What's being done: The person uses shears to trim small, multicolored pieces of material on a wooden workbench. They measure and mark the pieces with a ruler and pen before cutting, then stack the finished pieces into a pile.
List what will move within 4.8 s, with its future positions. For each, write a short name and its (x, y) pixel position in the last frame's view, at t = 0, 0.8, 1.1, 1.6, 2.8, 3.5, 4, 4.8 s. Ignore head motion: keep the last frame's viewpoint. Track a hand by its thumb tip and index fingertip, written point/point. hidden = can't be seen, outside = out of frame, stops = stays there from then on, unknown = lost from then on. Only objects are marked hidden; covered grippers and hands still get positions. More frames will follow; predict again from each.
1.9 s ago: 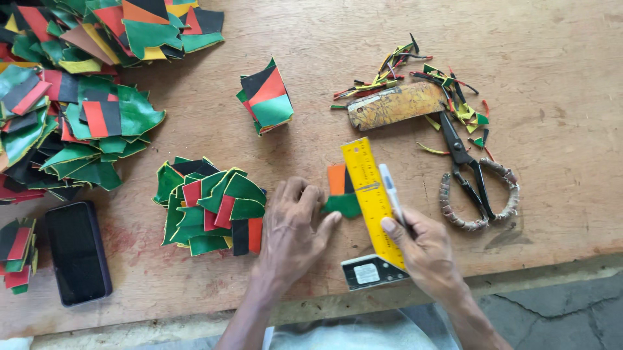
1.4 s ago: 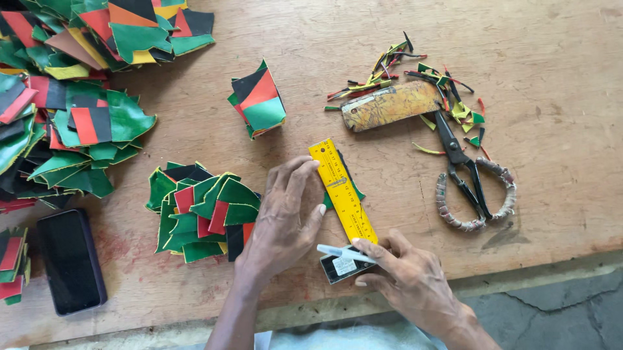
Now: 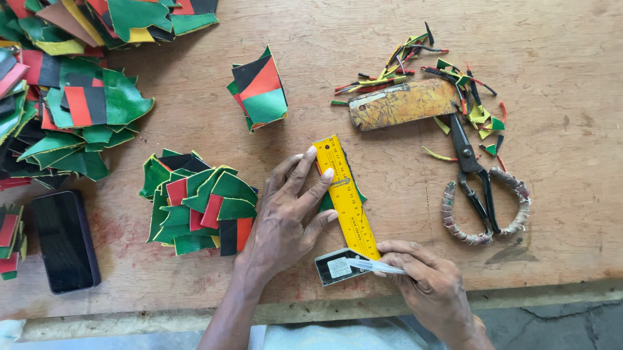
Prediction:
yellow try square ruler: (347, 206) (349, 205) (346, 204) (346, 204) (380, 212) (380, 184) stops
white ballpoint pen: (380, 266) (440, 167) (409, 146) (399, 145) (353, 265) (345, 229) (339, 206) (339, 206)
black, red and teal triangle-patterned piece: (260, 89) (260, 89) (260, 89) (260, 89) (260, 89) (260, 89) (260, 89) (204, 62)
left hand: (333, 218)/(331, 173) (345, 213)/(330, 174) (343, 213)/(339, 169) (344, 212)/(339, 170) (332, 216)/(315, 201) (294, 209)/(305, 192) (294, 201)/(291, 181) (301, 207)/(304, 186)
right hand: (391, 272)/(381, 259) (401, 175)/(389, 168) (370, 151)/(365, 147) (359, 149)/(357, 143) (362, 288)/(366, 246) (370, 246)/(356, 219) (319, 174)/(315, 125) (245, 105)/(203, 74)

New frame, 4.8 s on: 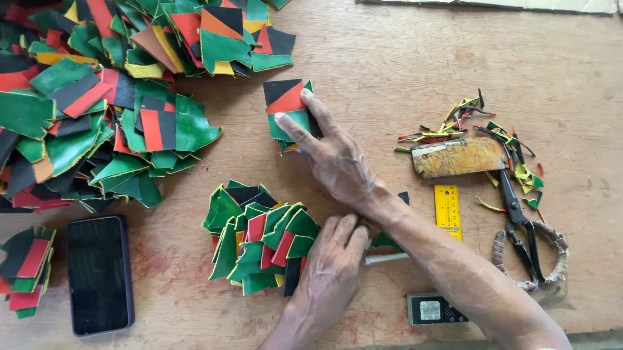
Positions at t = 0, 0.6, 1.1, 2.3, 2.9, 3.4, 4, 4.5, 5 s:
yellow try square ruler: (450, 233) (450, 233) (450, 233) (450, 233) (473, 266) (500, 256) stops
white ballpoint pen: (391, 257) (391, 257) (391, 257) (391, 257) (391, 257) (391, 257) (391, 257) (403, 244) (430, 223)
red, black and green patchwork piece: (296, 264) (296, 264) (296, 264) (296, 264) (296, 264) (296, 264) (296, 264) (307, 271) (313, 263)
black, red and teal triangle-patterned piece: (287, 109) (280, 121) stops
worn yellowish rectangular plate: (459, 157) (459, 157) (459, 157) (459, 157) (569, 202) stops
shears with wrapped handles: (522, 229) (522, 229) (522, 229) (522, 229) (576, 247) (569, 243) stops
bunch of thin colorful trimmings: (480, 130) (480, 130) (480, 130) (480, 130) (553, 147) (558, 161) stops
small pile of green patchwork pieces: (258, 237) (258, 237) (258, 237) (258, 237) (258, 237) (258, 237) (258, 237) (268, 246) (268, 243)
left hand: (361, 250)/(367, 229) (368, 245)/(366, 229) (370, 246)/(367, 227) (378, 251)/(371, 239) (389, 252)/(383, 245) (385, 259)/(384, 239) (314, 287)/(300, 241) (303, 258)/(235, 208) (308, 270)/(312, 242)
right hand: (307, 147)/(280, 118) (287, 175)/(244, 110) (281, 173)/(245, 104) (374, 133)/(384, 92) (499, 157)/(511, 128) (396, 195)/(395, 167) (353, 219)/(351, 170) (402, 252)/(393, 243) (428, 245)/(425, 218)

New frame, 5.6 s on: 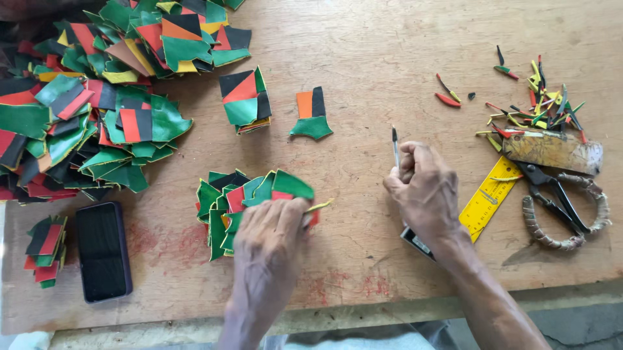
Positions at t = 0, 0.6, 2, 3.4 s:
yellow try square ruler: (482, 209) (459, 201) (368, 196) (366, 197)
white ballpoint pen: (397, 160) (435, 236) (399, 252) (392, 259)
red, black and green patchwork piece: (294, 197) (358, 182) (370, 175) (369, 175)
left hand: (307, 222)/(304, 207) (353, 213)/(352, 154) (354, 196)/(355, 161) (357, 198)/(356, 165)
right hand: (392, 174)/(404, 150) (422, 262)/(426, 226) (390, 266)/(372, 236) (386, 271)/(367, 238)

